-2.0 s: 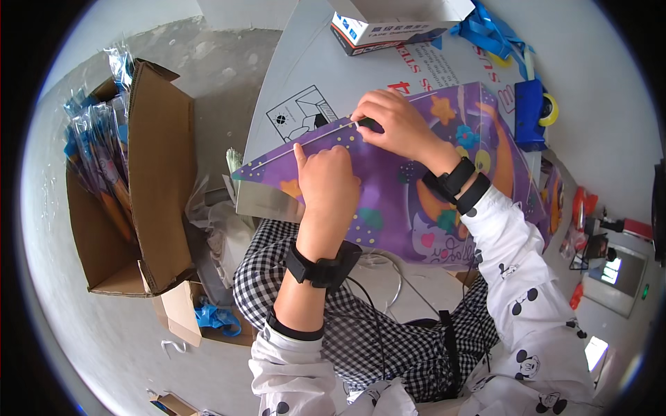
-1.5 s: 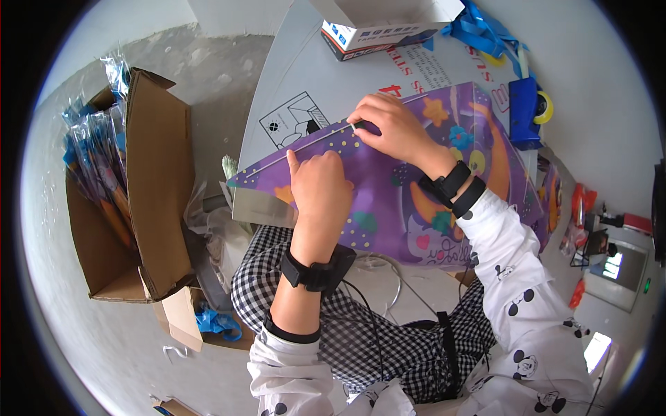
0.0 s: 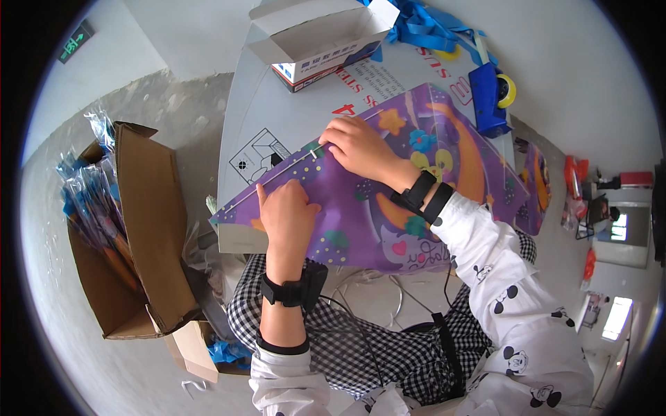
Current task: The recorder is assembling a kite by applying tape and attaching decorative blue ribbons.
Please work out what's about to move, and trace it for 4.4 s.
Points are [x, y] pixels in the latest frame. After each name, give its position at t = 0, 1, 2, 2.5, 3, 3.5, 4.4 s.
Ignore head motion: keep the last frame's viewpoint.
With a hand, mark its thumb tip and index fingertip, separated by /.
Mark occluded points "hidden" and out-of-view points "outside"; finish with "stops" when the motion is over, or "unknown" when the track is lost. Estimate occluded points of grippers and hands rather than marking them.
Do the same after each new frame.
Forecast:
long clear tape strip: hidden hidden hidden hidden [495, 185] [492, 190] [433, 229]
left hand: [314, 209]/[303, 204] [316, 204]/[304, 200] [516, 213]/[505, 210] [479, 108]/[482, 123] [486, 113]/[485, 125] [488, 115]/[483, 122] [196, 340]/[198, 328]
right hand: [333, 147]/[327, 142] [336, 141]/[329, 141] [491, 105]/[484, 112] [496, 113]/[491, 122] [497, 244]/[492, 251] [488, 256]/[486, 261] [501, 211]/[499, 209]

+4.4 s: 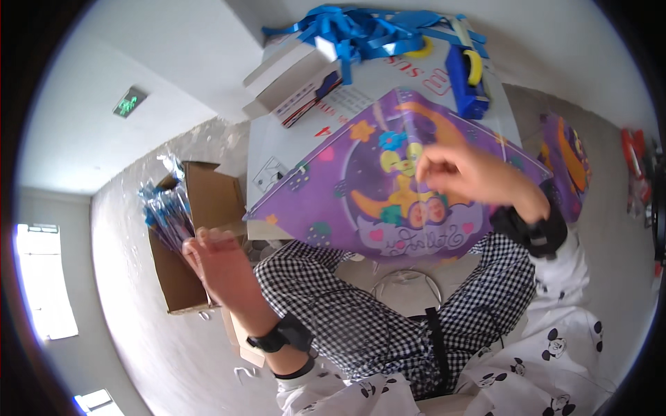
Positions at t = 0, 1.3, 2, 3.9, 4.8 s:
long clear tape strip: [307, 198] [286, 177] [295, 175] [297, 178] [289, 175]
left hand: [190, 246]/[193, 242] [234, 219]/[237, 219] [248, 215]/[250, 219] [252, 215]/[250, 221] [295, 202]/[283, 182]
right hand: [432, 184]/[430, 181] [349, 131]/[351, 131] [351, 132]/[353, 120] [347, 132]/[351, 123] [318, 140]/[317, 139]

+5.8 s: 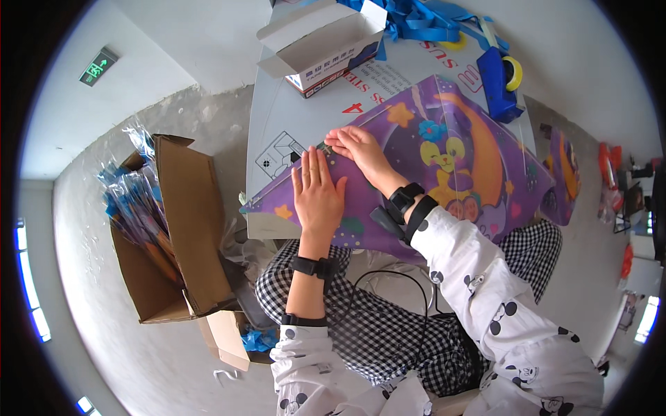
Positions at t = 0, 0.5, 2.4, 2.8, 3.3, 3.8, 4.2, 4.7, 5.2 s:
short clear tape strip: hidden hidden hidden hidden [515, 110] [514, 116] [504, 118] [455, 129] [382, 121]
left hand: [343, 177]/[320, 151] [338, 173]/[323, 149] [357, 178]/[347, 163] stops
right hand: [340, 130]/[330, 134] [326, 144]/[327, 145] [507, 95]/[503, 98] [515, 99]/[515, 102] [515, 113]/[513, 113] [514, 120]/[512, 119] [501, 119]/[500, 119] [458, 133]/[459, 135] [386, 123]/[393, 123]

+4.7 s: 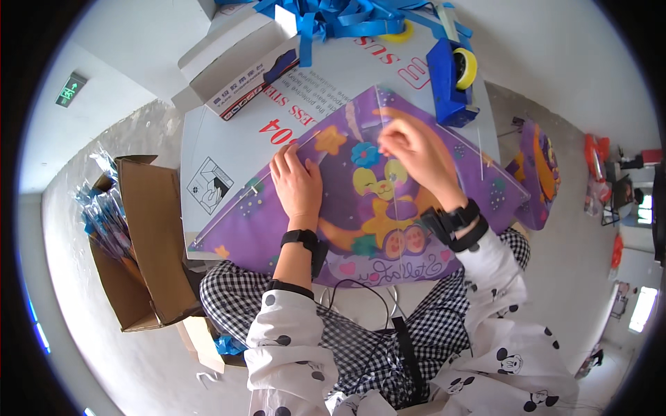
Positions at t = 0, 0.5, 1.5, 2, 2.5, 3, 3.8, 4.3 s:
short clear tape strip: [380, 137] [303, 135] [308, 133] [309, 137] [309, 135] [309, 135] hidden hidden
right hand: [385, 140]/[388, 142] [309, 136]/[317, 135] [315, 134]/[323, 134] [320, 130]/[326, 128] [311, 115]/[308, 121] [321, 116]/[319, 115] [466, 99]/[466, 97] [465, 100]/[465, 102]

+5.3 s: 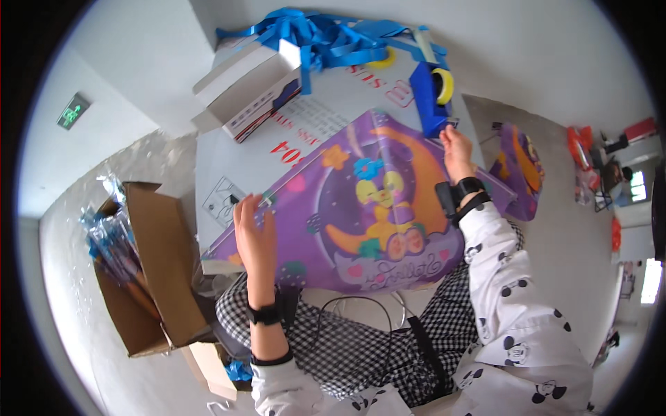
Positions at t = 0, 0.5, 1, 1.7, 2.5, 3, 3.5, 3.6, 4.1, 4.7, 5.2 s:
short clear tape strip: [446, 127] [377, 141] [278, 191] [280, 188] [284, 185] hidden hidden hidden hidden hidden hidden
short clear tape strip: hidden hidden hidden hidden hidden hidden hidden hidden [442, 120] [428, 137] [252, 213]
left hand: [265, 215]/[261, 200] [253, 205]/[250, 192] [265, 209]/[259, 199] [270, 206]/[267, 183] [274, 205]/[279, 182] [278, 212]/[281, 185] [304, 229]/[300, 205] [315, 237]/[312, 215] [317, 251]/[321, 230] [208, 227]/[201, 215] [238, 225]/[235, 220]
right hand: [447, 125]/[447, 125] [390, 146]/[390, 146] [287, 187]/[295, 173] [291, 185]/[301, 176] [305, 180]/[308, 183] [465, 160]/[463, 157] [441, 105]/[438, 109] [443, 103]/[439, 106] [443, 122]/[441, 125] [430, 137]/[428, 137] [255, 221]/[264, 202]

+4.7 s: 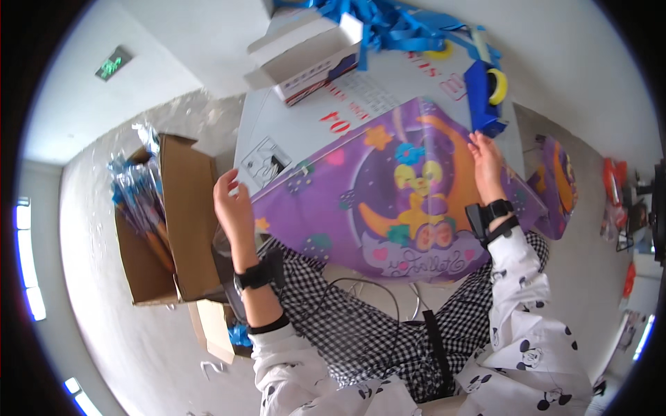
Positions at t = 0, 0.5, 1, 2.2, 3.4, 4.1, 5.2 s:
purple cartoon kite: [404, 193] [404, 193] [404, 193] [404, 193] [395, 179] [570, 219] [390, 167]
thin white kite rod: [286, 179] [286, 179] [286, 179] [286, 179] [290, 166] [537, 233] hidden
short clear tape strip: [475, 135] [289, 178] [289, 181] [290, 170] hidden hidden hidden
left hand: [242, 185]/[238, 172] [273, 188]/[271, 183] [275, 179]/[272, 183] [285, 178]/[269, 182] [381, 280]/[375, 253] [370, 287]/[367, 269] [313, 214]/[290, 197]
right hand: [477, 135]/[476, 134] [292, 186]/[304, 169] [294, 182]/[307, 175] [381, 241]/[385, 242] [487, 229]/[480, 231] unknown

